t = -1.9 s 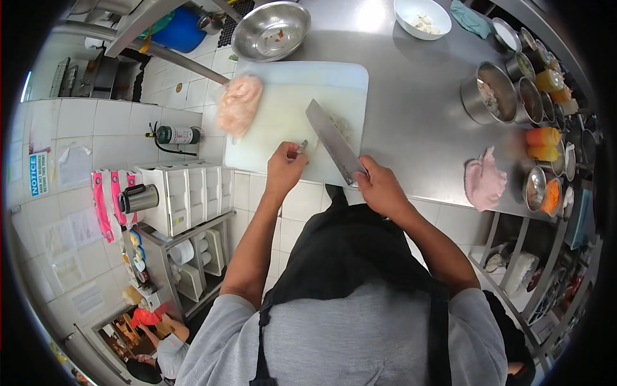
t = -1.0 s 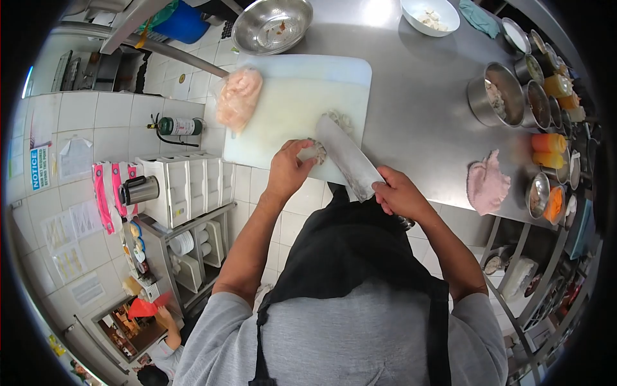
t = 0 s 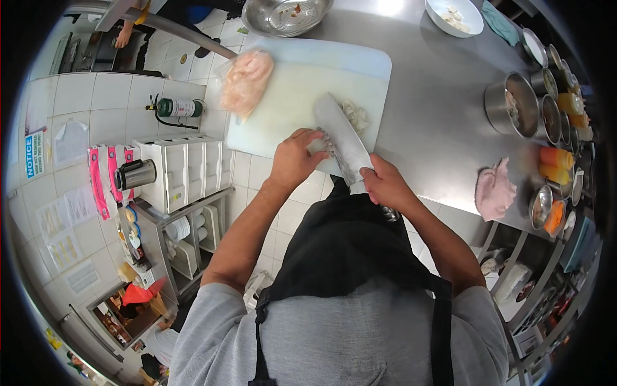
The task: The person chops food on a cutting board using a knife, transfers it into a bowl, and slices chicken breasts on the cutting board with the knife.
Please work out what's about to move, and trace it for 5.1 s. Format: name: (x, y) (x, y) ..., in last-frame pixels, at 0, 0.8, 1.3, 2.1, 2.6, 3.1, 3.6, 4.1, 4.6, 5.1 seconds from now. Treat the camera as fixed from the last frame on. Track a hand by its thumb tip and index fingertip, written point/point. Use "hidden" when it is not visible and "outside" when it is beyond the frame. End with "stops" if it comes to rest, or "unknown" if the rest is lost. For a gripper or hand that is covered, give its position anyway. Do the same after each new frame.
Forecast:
large steel kitchen knife: (345, 143) (348, 153) (360, 151) (362, 156) (361, 161) (360, 160) (360, 160) (343, 148) (332, 136) (330, 141)
left hand: (326, 156)/(321, 137) (320, 154)/(324, 144) (328, 149)/(329, 140) (315, 121)/(315, 120) (254, 114)/(256, 116) (217, 114)/(213, 108) (315, 149)/(321, 139) (319, 147)/(323, 141) stops
right hand: (361, 170)/(365, 175) (373, 195)/(380, 191) (378, 193)/(386, 191) (383, 197)/(391, 196) (383, 200)/(391, 196) (382, 201)/(388, 195) (382, 199)/(389, 195) (377, 188)/(379, 181) (371, 173)/(369, 165) (367, 182)/(365, 172)

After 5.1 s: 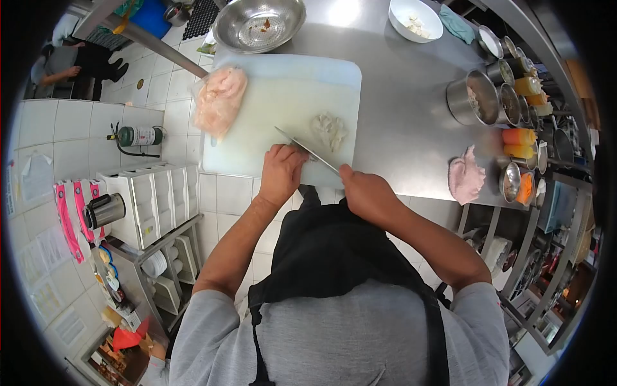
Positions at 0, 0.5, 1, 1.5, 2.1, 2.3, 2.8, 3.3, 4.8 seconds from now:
large steel kitchen knife: (313, 153) (319, 163) (330, 165) (335, 177) (365, 179) (379, 166) (388, 160) (391, 162) (395, 168)
pile of cut shrimp pieces: (329, 130) (329, 130) (329, 130) (333, 135) (329, 147) (331, 139) (327, 136) (331, 142) (329, 147)
left hand: (299, 162)/(306, 157) (298, 162)/(302, 158) (308, 141)/(317, 137) (322, 151)/(326, 149) (326, 132)/(342, 118) (324, 170)/(340, 159) (314, 175)/(316, 170) (336, 162)/(341, 146) (322, 163)/(353, 134)
right hand: (354, 187)/(350, 179) (354, 194)/(354, 186) (359, 193)/(357, 185) (369, 205)/(365, 196) (389, 220)/(391, 211) (393, 211)/(396, 204) (396, 202)/(398, 197) (395, 203)/(395, 198) (397, 207)/(396, 209)

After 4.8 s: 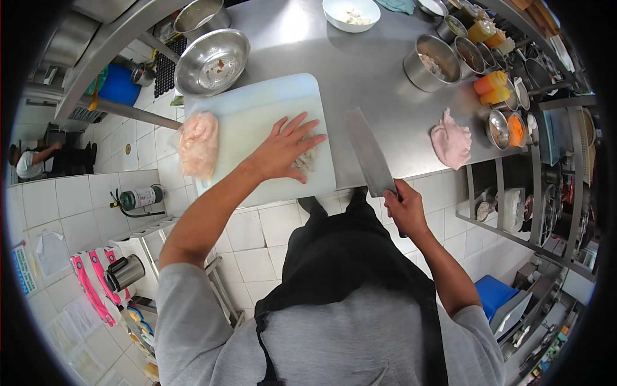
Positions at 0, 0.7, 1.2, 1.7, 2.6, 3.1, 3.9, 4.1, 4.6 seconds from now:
large steel kitchen knife: (372, 156) (340, 140) (326, 132) (314, 147) (311, 148) (302, 138) (302, 146) (298, 144) (303, 150)
pile of cut shrimp pieces: (305, 157) (292, 142) (296, 143) (296, 141) (297, 145) (293, 143) (297, 146) stops
left hand: (304, 173)/(322, 138) (307, 143)/(285, 131) (291, 137)/(286, 131) (290, 141)/(290, 134) (289, 143)/(288, 136) (285, 142)/(284, 135) (288, 147)/(286, 139) stops
right hand: (386, 192)/(386, 194) (365, 170)/(366, 161) (351, 163)/(352, 151) (352, 178)/(347, 165) (351, 182)/(347, 171) (339, 168)/(337, 158) (337, 180)/(334, 170) (332, 175)/(330, 166) (338, 183)/(335, 173)

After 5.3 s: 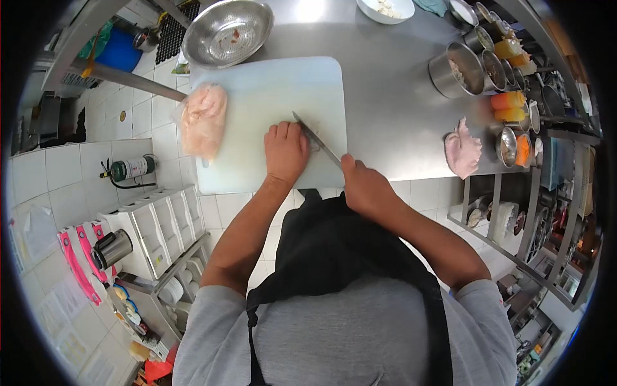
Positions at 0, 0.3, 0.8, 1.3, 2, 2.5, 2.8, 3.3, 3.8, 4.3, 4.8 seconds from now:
large steel kitchen knife: (321, 144) (319, 137) (316, 131) (315, 137) (313, 141) (320, 140) (318, 151) (315, 144) (315, 153) (301, 136) (311, 145)
left hand: (300, 137)/(299, 130) (295, 136)/(296, 130) (297, 136)/(296, 129) (296, 137)/(297, 131) (302, 145)/(298, 134) (294, 147)/(294, 136) (293, 145)/(293, 137) (294, 144)/(294, 138) (292, 146)/(292, 140) (291, 148)/(289, 136) (293, 148)/(287, 132)
right hand: (353, 181)/(351, 169) (358, 177)/(354, 165) (349, 168)/(347, 156) (347, 171)/(345, 159) (344, 180)/(342, 167) (355, 182)/(353, 169) (354, 189)/(353, 180) (349, 174)/(345, 164) (353, 189)/(351, 179) (336, 165)/(334, 154) (346, 180)/(343, 166)

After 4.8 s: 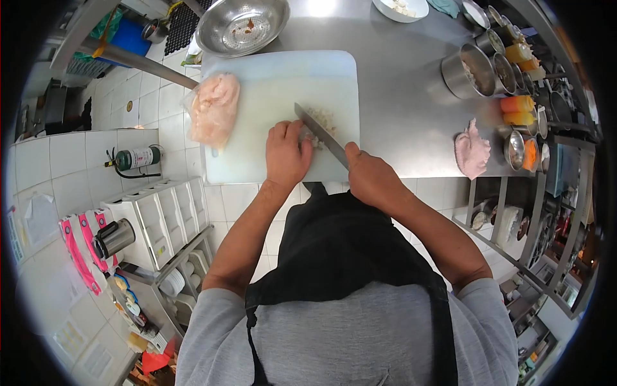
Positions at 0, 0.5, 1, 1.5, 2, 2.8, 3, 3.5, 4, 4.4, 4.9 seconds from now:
large steel kitchen knife: (325, 137) (323, 114) (327, 123) (332, 121) (327, 125) (332, 126) (330, 139) (321, 133) (319, 127) (318, 133) (321, 136)
pile of cut shrimp pieces: (318, 128) (320, 124) (319, 118) stops
left hand: (307, 140)/(301, 123) (321, 133)/(314, 118) (306, 134)/(301, 125) (311, 138)/(306, 125) (307, 135)/(308, 127) (312, 136)/(307, 128) (306, 139)/(303, 130) (302, 133)/(298, 121) (303, 139)/(302, 130) (300, 140)/(300, 133) (303, 145)/(296, 130)
right hand: (359, 174)/(356, 160) (356, 145)/(353, 133) (366, 160)/(362, 149) (366, 155)/(364, 144) (362, 158)/(359, 148) (366, 161)/(364, 150) (365, 176)/(363, 165) (356, 163)/(352, 151) (355, 158)/(351, 147) (357, 162)/(353, 154) (361, 165)/(353, 151)

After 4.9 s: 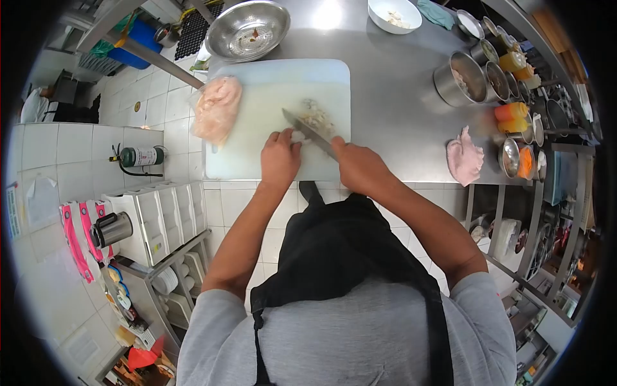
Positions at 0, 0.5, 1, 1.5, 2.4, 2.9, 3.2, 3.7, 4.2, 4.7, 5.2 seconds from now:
large steel kitchen knife: (312, 136) (314, 127) (310, 130) (302, 123) (311, 140) (311, 139) (314, 141) (306, 139) (298, 140) (297, 142) (315, 131)
left hand: (297, 146)/(291, 131) (303, 136)/(301, 128) (297, 135)/(297, 131) (302, 146)/(295, 129) (296, 146)/(293, 136) (296, 147)/(293, 136) (296, 148)/(292, 137) (295, 151)/(292, 142) (293, 155)/(290, 146) (293, 157)/(292, 149) (300, 144)/(299, 132)
right hand: (350, 163)/(342, 151) (346, 155)/(343, 146) (341, 161)/(339, 152) (336, 147)/(332, 139) (349, 171)/(346, 159) (347, 169)/(343, 159) (353, 172)/(348, 163) (341, 167)/(337, 157) (335, 162)/(331, 155) (338, 165)/(331, 155) (342, 156)/(344, 145)

